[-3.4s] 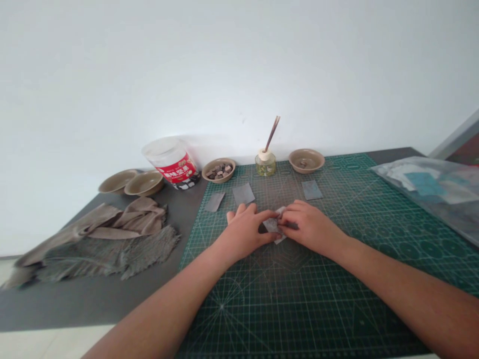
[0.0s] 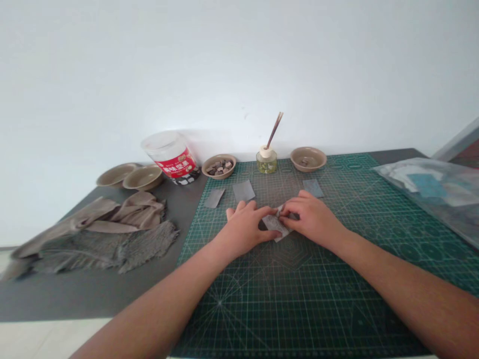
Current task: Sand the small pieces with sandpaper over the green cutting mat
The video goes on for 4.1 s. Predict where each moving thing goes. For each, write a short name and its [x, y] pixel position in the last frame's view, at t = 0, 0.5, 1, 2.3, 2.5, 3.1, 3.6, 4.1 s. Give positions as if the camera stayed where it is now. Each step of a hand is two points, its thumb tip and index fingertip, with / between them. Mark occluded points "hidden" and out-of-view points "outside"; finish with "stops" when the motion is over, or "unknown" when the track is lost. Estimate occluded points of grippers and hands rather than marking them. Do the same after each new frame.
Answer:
small dark brown piece: [280, 214] [282, 218] [281, 225] [280, 214] [279, 225] [282, 213] stops

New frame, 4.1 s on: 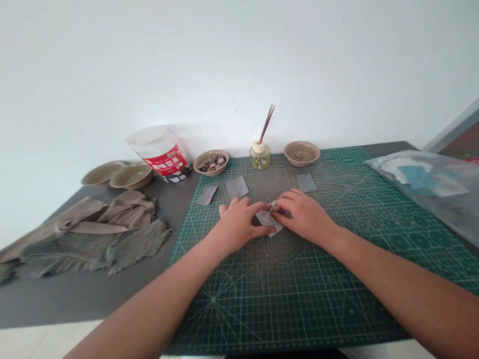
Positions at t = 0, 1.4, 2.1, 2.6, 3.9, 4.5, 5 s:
worn grey sandpaper square: [269, 220] [271, 217] [270, 218] [268, 219] [272, 221] [274, 217] [276, 213]
small dark brown piece: [273, 210] [278, 211] [281, 217] [271, 212] [270, 206] [251, 202] [257, 205]
left hand: [274, 230]/[269, 209] [274, 228]/[270, 207] [274, 230]/[269, 208] [274, 229]/[268, 209] [273, 217]/[274, 209] [259, 203]/[256, 204] [262, 209]/[259, 207]
right hand: [274, 214]/[278, 216] [277, 217]/[283, 219] [284, 222]/[288, 221] [275, 218]/[281, 219] [276, 210]/[271, 201] [274, 226]/[274, 207] [278, 221]/[273, 195]

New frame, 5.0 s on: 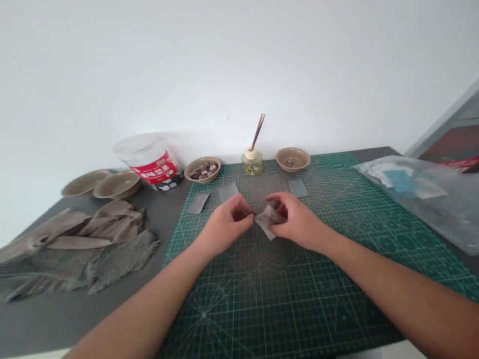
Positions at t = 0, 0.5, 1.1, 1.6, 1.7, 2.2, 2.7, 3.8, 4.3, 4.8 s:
worn grey sandpaper square: [269, 220] [270, 212] [278, 201] [280, 206] [285, 212] [286, 216] [280, 209] stops
small dark brown piece: [251, 213] [249, 208] [253, 216] [253, 214] [253, 215] [256, 212] [262, 213] [261, 218] stops
left hand: [256, 217]/[253, 215] [253, 211]/[247, 209] [254, 221]/[257, 219] [255, 219]/[255, 217] [255, 220]/[254, 218] [260, 218]/[260, 214] [262, 218]/[255, 215] [265, 224]/[259, 220] stops
right hand: [271, 229]/[266, 202] [273, 218]/[275, 214] [277, 209]/[278, 208] [276, 210]/[279, 210] [279, 214]/[289, 213] [276, 215]/[278, 208] [271, 216]/[273, 212] [268, 228]/[266, 220] [271, 223]/[276, 223] [270, 223]/[274, 221]

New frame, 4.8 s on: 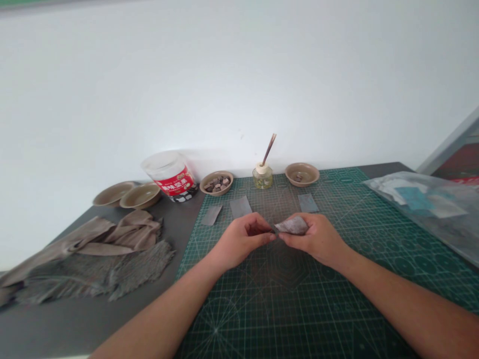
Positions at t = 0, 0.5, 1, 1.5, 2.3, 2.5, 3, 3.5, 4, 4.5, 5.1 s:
right hand: [281, 237]/[285, 235] [283, 238]/[280, 235] [282, 240]/[277, 234] [281, 240]/[276, 234] [281, 241]/[274, 229] stops

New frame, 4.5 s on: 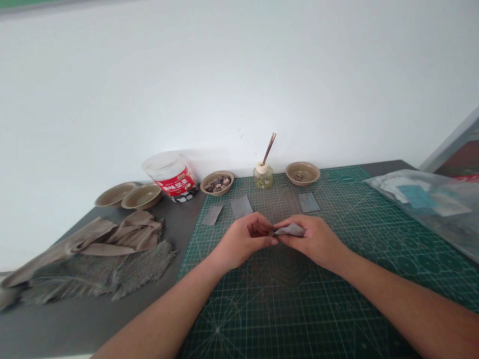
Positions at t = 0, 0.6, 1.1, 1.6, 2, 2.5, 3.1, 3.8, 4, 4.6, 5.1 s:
right hand: [280, 239]/[274, 230] [280, 239]/[274, 230] [282, 239]/[277, 237] [282, 239]/[275, 236] [282, 240]/[274, 235] [283, 240]/[273, 236] [282, 243]/[273, 240] [283, 245]/[274, 241] [283, 247]/[274, 244] [282, 247]/[276, 244] [283, 242]/[273, 237]

